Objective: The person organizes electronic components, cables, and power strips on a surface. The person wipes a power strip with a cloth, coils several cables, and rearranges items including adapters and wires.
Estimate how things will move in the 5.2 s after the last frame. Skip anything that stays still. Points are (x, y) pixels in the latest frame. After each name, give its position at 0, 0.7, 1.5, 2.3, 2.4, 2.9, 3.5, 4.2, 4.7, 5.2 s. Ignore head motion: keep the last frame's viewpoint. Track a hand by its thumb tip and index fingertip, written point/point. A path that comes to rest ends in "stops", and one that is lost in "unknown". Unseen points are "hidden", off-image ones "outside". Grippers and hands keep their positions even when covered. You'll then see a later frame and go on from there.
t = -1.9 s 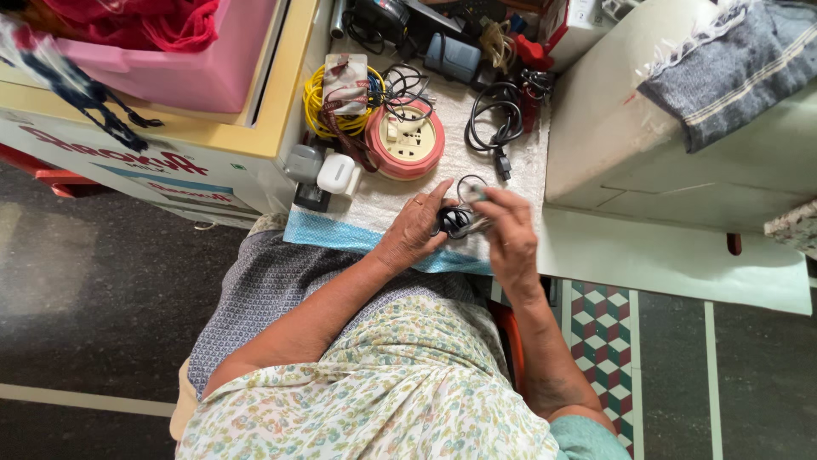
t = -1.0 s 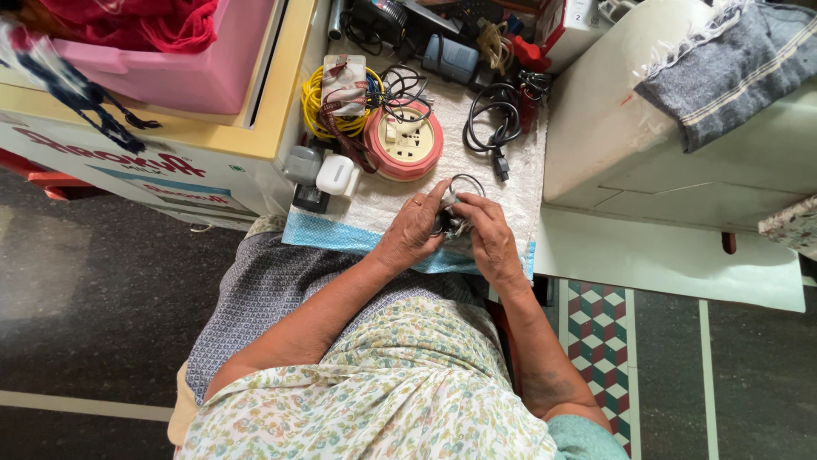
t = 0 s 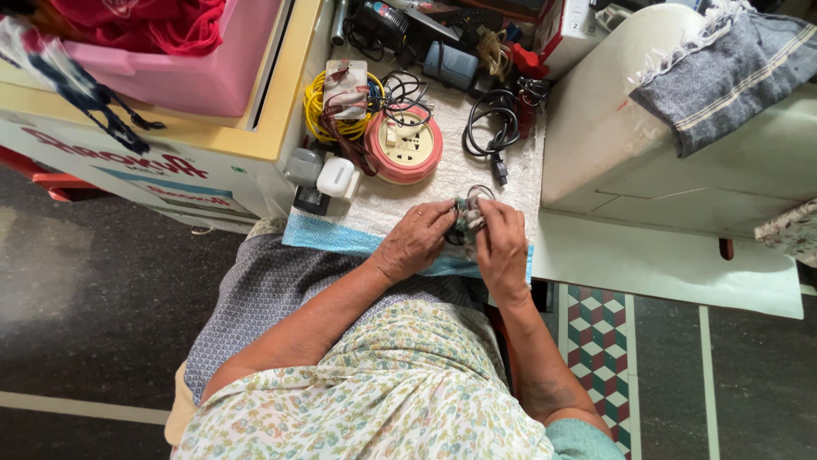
black charger with thin cable: (454, 225) (455, 223) (457, 214) (453, 205) (457, 182) (475, 120) (512, 104) stops
small checked wiping cloth: (471, 217) (460, 213) (487, 210) (485, 212) (510, 189) (503, 189) (515, 182) (479, 158) (469, 159) (468, 123)
ID card holder with maroon lanyard: (346, 89) (346, 89) (346, 89) (346, 89) (346, 89) (346, 89) (346, 89) (364, 83) (349, 69) (422, 94)
left hand: (440, 238)/(455, 209) (440, 235)/(458, 214) (448, 226)/(448, 208) (457, 215)/(447, 202) (462, 192)/(451, 174) (470, 131)/(462, 121) (518, 138)/(513, 107) (400, 121)/(372, 70) (340, 94)/(350, 55) (400, 103)/(414, 86)
right hand: (487, 225)/(484, 200) (478, 218)/(460, 192) (510, 223)/(502, 201) (498, 215)/(495, 199) (513, 205)/(512, 186) (516, 206)/(511, 187) (520, 191)/(523, 176) (481, 166)/(481, 147) (478, 178)/(476, 154) (469, 134)/(479, 113)

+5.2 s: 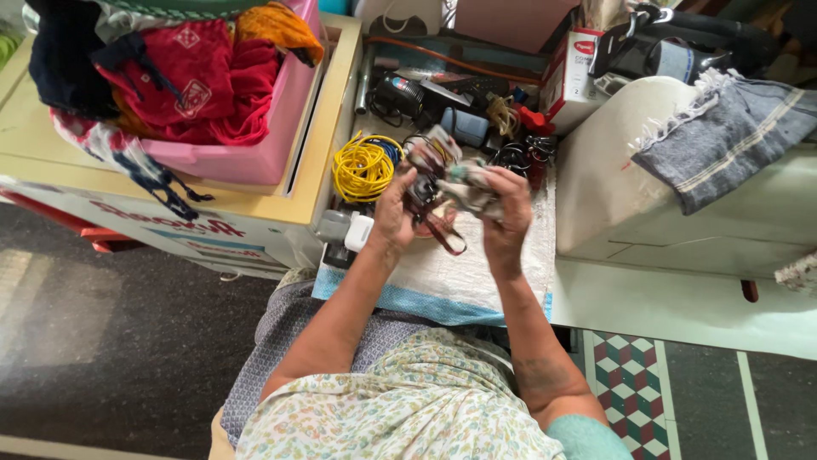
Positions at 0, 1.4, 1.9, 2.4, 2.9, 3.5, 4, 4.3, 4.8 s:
small checked wiping cloth: (474, 189) (418, 167) (490, 175) (500, 193) (508, 245) (529, 240) stops
ID card holder with maroon lanyard: (431, 158) (424, 185) (471, 212) (483, 222) (462, 198) (413, 116) (423, 157) (466, 227) (398, 118)
black wired earphones: (424, 194) hidden (444, 239) (464, 246) stops
left hand: (412, 167)/(424, 151) (423, 188)/(431, 174) (476, 239)/(468, 185) (473, 225)/(458, 191) (444, 199)/(445, 191) (398, 123)/(397, 117) (405, 152)/(409, 152) (433, 213)/(447, 208) (378, 130)/(378, 127)
right hand: (475, 195)/(483, 177) (428, 178)/(439, 157) (492, 198)/(497, 175) (500, 212)/(495, 194) (520, 220)/(528, 204) (446, 191)/(445, 185) (572, 163)/(567, 158) (637, 82)/(625, 79) (449, 250)/(461, 255)

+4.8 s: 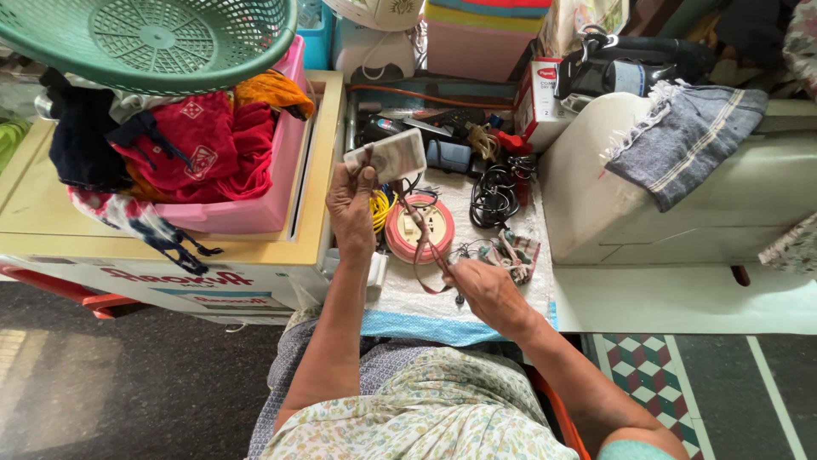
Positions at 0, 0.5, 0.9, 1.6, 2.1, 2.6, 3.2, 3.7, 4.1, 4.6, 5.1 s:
ID card holder with maroon lanyard: (388, 157) (395, 169) (463, 252) (445, 193) (449, 197) (456, 202) (456, 204) (447, 215) (457, 208) (458, 212) (452, 217)
left hand: (371, 170)/(371, 167) (384, 174)/(379, 175) (439, 246)/(442, 239) (424, 206)/(425, 205) (445, 222)/(444, 210) (448, 234)/(446, 217) (451, 235)/(450, 220) (453, 229)/(447, 217) (453, 231)/(449, 220) stops
right hand: (450, 272)/(461, 276) (476, 311)/(469, 306) (542, 184)/(541, 185) (458, 206)/(460, 207) (457, 193)/(463, 192) (463, 211)/(467, 192) (467, 212)/(464, 200) (467, 217)/(474, 199) (468, 217)/(462, 209) (465, 219)/(471, 200) (465, 221)/(464, 205)

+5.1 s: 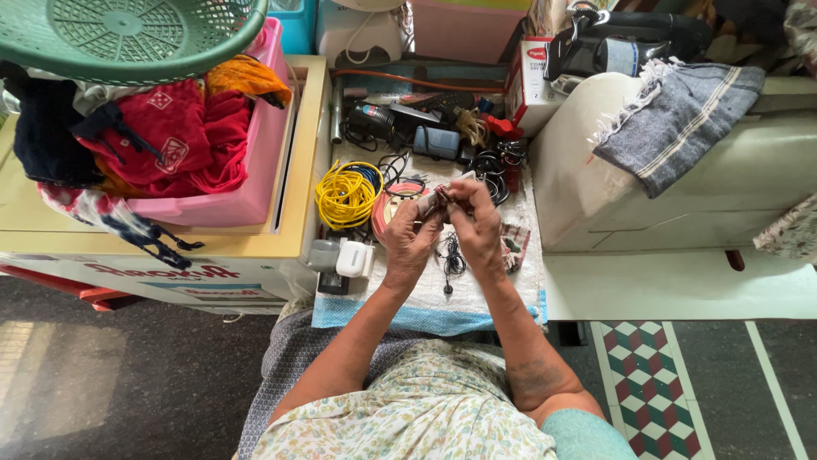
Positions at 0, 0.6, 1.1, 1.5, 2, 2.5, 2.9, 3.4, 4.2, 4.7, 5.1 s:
ID card holder with maroon lanyard: (437, 201) (437, 199) (433, 197) (437, 202) (434, 197) (440, 214) (432, 219) (434, 215) stops
left hand: (442, 214)/(438, 206) (438, 213)/(434, 200) (436, 212)/(432, 206) (440, 214)/(435, 209) (421, 204)/(426, 194) (430, 212)/(435, 210) (408, 202)/(434, 182) (403, 201)/(440, 191) (438, 227)/(444, 195) (426, 217)/(445, 196) (434, 219)/(445, 201)
right hand: (451, 204)/(449, 187) (447, 215)/(447, 196) (443, 214)/(445, 197) (441, 214)/(447, 205) (468, 213)/(469, 208) (468, 222)/(464, 197) (452, 231)/(448, 221) (436, 238)/(444, 215) (437, 228)/(448, 230) (448, 233)/(449, 229) (441, 233)/(446, 231)

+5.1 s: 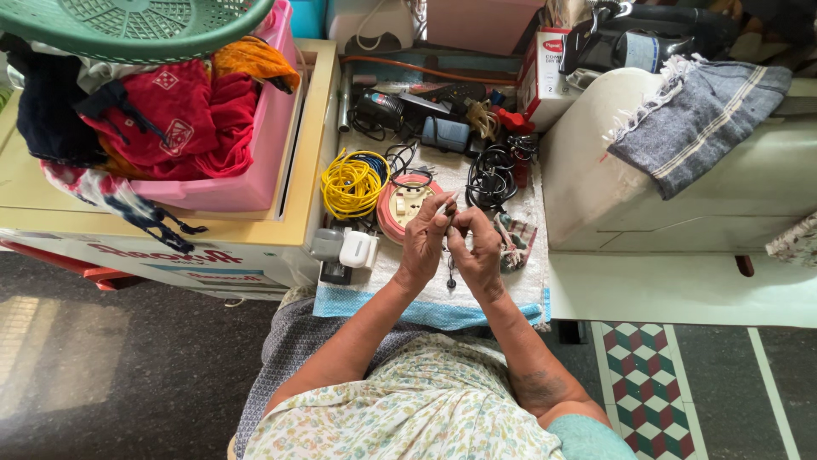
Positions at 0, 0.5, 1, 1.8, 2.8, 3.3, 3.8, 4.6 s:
small checked wiping cloth: (516, 241) (516, 241) (516, 241) (517, 231) (449, 230) (427, 238) (437, 234) (460, 286)
ID card holder with maroon lanyard: (447, 208) (455, 216) (446, 213) (427, 217) (428, 218) (421, 210) (435, 224) (443, 226)
left hand: (443, 214)/(454, 196) (458, 234)/(457, 195) (433, 207)/(458, 197) (409, 187)/(435, 189) (398, 194)/(441, 192) (385, 198)/(431, 195) (423, 215)/(461, 208) (406, 201)/(448, 199)
right hand: (449, 228)/(454, 226) (443, 229)/(453, 231) (456, 230)/(457, 230) (487, 236)/(482, 227) (459, 234)/(454, 218) (442, 252)/(435, 235) (438, 240)/(439, 231) (470, 251)/(468, 245)

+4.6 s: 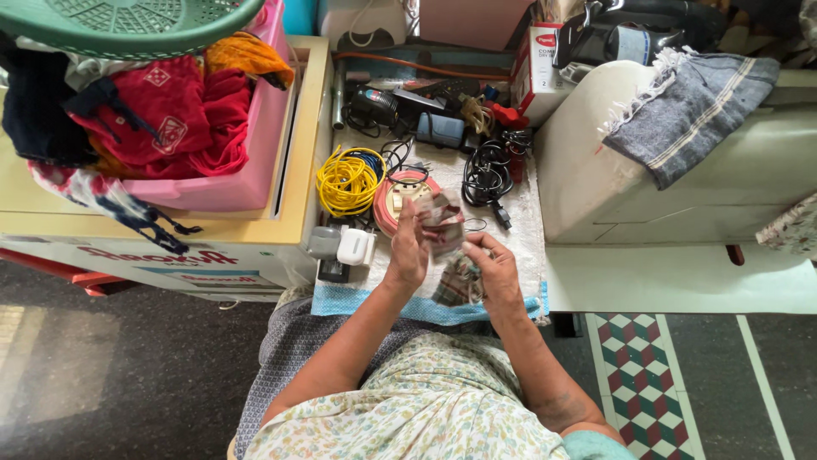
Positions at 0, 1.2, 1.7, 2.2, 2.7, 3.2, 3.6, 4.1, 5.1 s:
small checked wiping cloth: (460, 281) (504, 218) (494, 256) (487, 239) (465, 249) (490, 252) hidden hidden (483, 246)
ID card holder with maroon lanyard: (440, 222) (530, 188) stops
black wired earphones: (474, 227) (456, 243) (467, 239) (465, 241) (465, 241) (520, 187) (531, 172) (519, 180) (519, 180)
round pink and cream extension reel: (406, 202) (406, 202) (406, 202) (406, 202) (406, 202) (406, 202) (406, 202) (406, 202) (452, 286)
left hand: (404, 198)/(445, 196) (458, 239)/(454, 227) (463, 262)/(465, 229) (463, 259)/(460, 222) (462, 248)/(465, 233) (515, 197)/(511, 180) (522, 215)/(535, 183) (500, 217)/(512, 187) (476, 262)/(464, 213)
right hand: (467, 248)/(465, 242) (511, 212)/(515, 202) (499, 267)/(500, 249) (501, 246)/(495, 231) (478, 263)/(473, 246) (489, 258)/(489, 232) (482, 255)/(493, 230) (482, 249)/(494, 231) (490, 254)/(488, 243)

